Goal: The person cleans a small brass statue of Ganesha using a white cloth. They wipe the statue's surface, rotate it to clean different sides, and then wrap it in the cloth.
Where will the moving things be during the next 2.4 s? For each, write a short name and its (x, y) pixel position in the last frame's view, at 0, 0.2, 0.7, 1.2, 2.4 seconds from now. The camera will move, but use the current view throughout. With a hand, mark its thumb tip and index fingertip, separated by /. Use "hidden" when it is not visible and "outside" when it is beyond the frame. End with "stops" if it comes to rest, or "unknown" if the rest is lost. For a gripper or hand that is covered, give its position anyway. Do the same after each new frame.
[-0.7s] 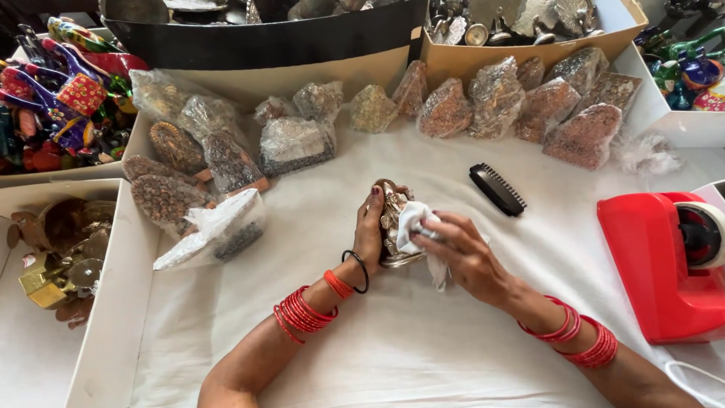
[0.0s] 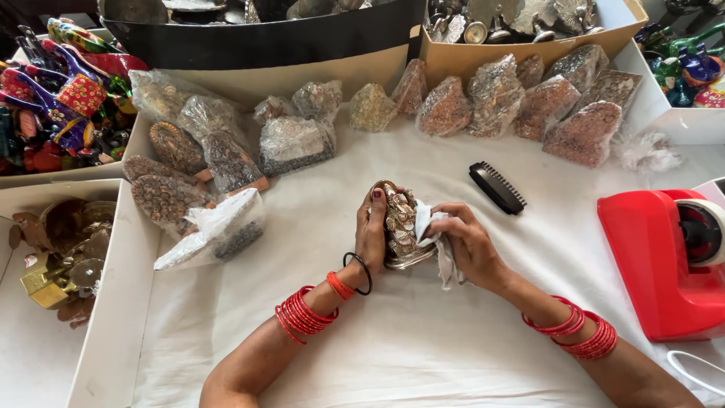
small brass Ganesha statue: (401, 226) (404, 226) (412, 243) (414, 243) (405, 231)
left hand: (376, 190)/(400, 191) (376, 189)/(401, 192) (407, 213)/(425, 207) (408, 212)/(428, 210) (392, 193)/(410, 204)
right hand: (441, 236)/(428, 233) (450, 223)/(437, 220) (450, 229)/(442, 215) (428, 266)/(427, 260) (438, 242)/(436, 228)

